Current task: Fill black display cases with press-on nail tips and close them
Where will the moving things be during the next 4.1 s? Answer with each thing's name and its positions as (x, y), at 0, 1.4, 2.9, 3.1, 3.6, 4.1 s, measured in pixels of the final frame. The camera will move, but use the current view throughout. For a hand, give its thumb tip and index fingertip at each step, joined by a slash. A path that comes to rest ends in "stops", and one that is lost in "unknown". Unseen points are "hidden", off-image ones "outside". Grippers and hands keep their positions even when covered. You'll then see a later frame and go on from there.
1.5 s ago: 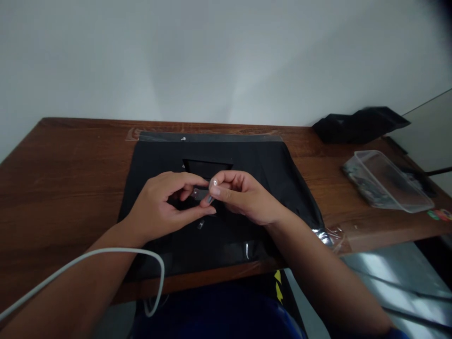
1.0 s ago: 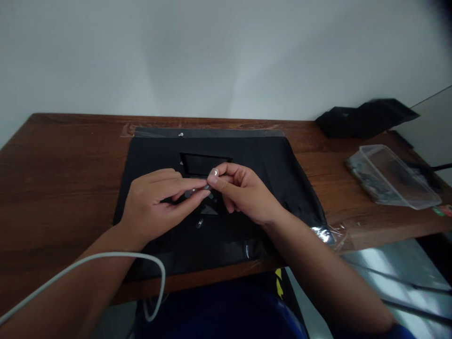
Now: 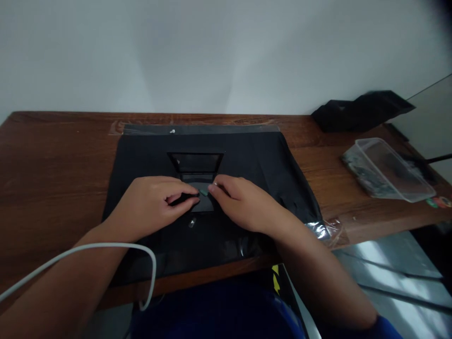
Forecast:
left hand: (194, 195)/(197, 195) (188, 189)/(187, 177) (189, 190)/(188, 182) stops
right hand: (210, 187)/(218, 200) (212, 187)/(208, 191) (212, 190)/(210, 187) (213, 188)/(206, 184) (208, 195)/(199, 189) (205, 193)/(202, 196)

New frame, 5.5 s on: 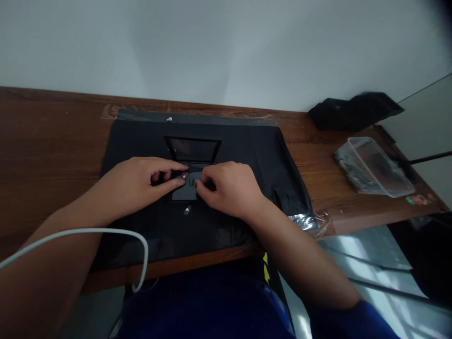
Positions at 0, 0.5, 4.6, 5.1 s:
left hand: (183, 180)/(184, 172) (183, 182)/(182, 174) (180, 220)/(187, 209) (181, 177)/(176, 176)
right hand: (199, 181)/(207, 189) (205, 189)/(205, 196) unknown

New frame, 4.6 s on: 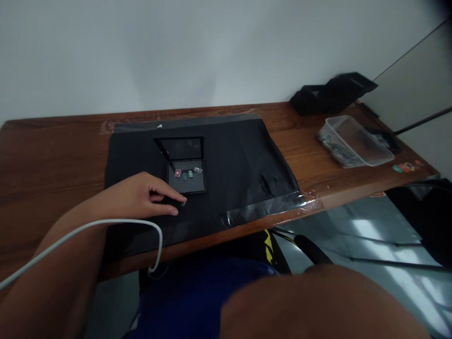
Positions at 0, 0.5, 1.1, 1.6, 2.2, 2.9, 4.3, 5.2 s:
small glittery nail tip: hidden hidden (162, 152) (162, 152) (162, 152) (162, 152) (169, 157) (183, 165)
left hand: (178, 211)/(185, 203) (176, 175)/(172, 176) (177, 176)/(179, 170) (178, 176)/(178, 173) (187, 181)/(185, 173) (164, 162)/(161, 166) (166, 163)/(162, 164) (183, 177)/(183, 175)

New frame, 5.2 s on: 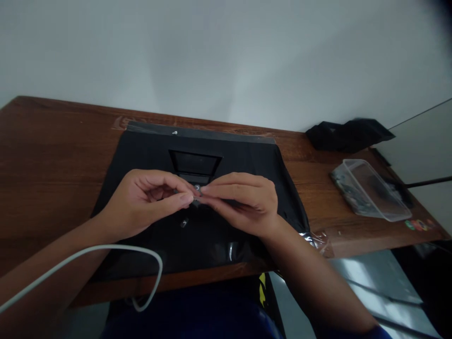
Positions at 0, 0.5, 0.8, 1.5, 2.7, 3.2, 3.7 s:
left hand: (193, 199)/(195, 199) (202, 201)/(198, 204) (203, 202)/(202, 204) (200, 203)/(202, 195) (184, 228)/(191, 225) (184, 223)/(185, 229) (181, 229)/(189, 223)
right hand: (202, 201)/(198, 198) (191, 212)/(197, 206) (194, 205)/(199, 203) (198, 206)/(199, 196) (216, 196)/(218, 195) (213, 195)/(215, 196) (214, 191)/(215, 196)

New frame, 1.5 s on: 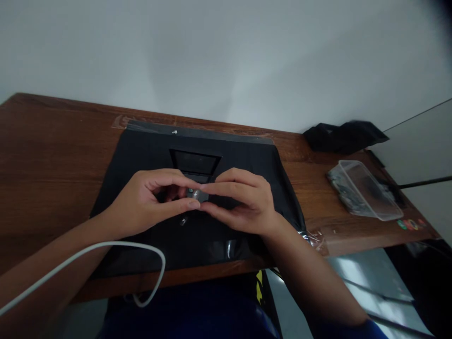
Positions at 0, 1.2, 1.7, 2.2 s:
strip of decorated press-on nail tips: (198, 195) (190, 186) stops
left hand: (200, 201)/(202, 193) (183, 226)/(190, 223) (183, 221)/(185, 227) (181, 227)/(188, 221)
right hand: (198, 203)/(199, 194) (216, 194)/(218, 193) (213, 193)/(215, 194) (214, 189)/(215, 194)

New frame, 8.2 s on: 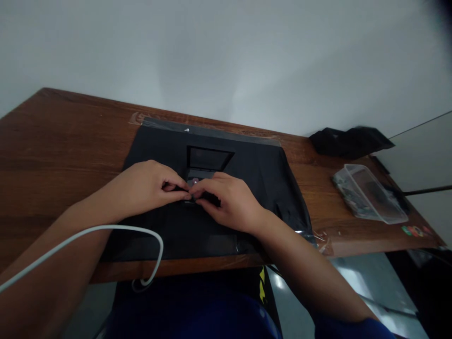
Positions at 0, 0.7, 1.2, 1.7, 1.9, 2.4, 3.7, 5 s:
right hand: (200, 198)/(189, 197) (199, 194)/(189, 190) (201, 197)/(195, 192) (204, 199)/(199, 186) (205, 205)/(196, 190) (207, 201)/(196, 190) (206, 193)/(200, 195) (341, 193)/(356, 196)

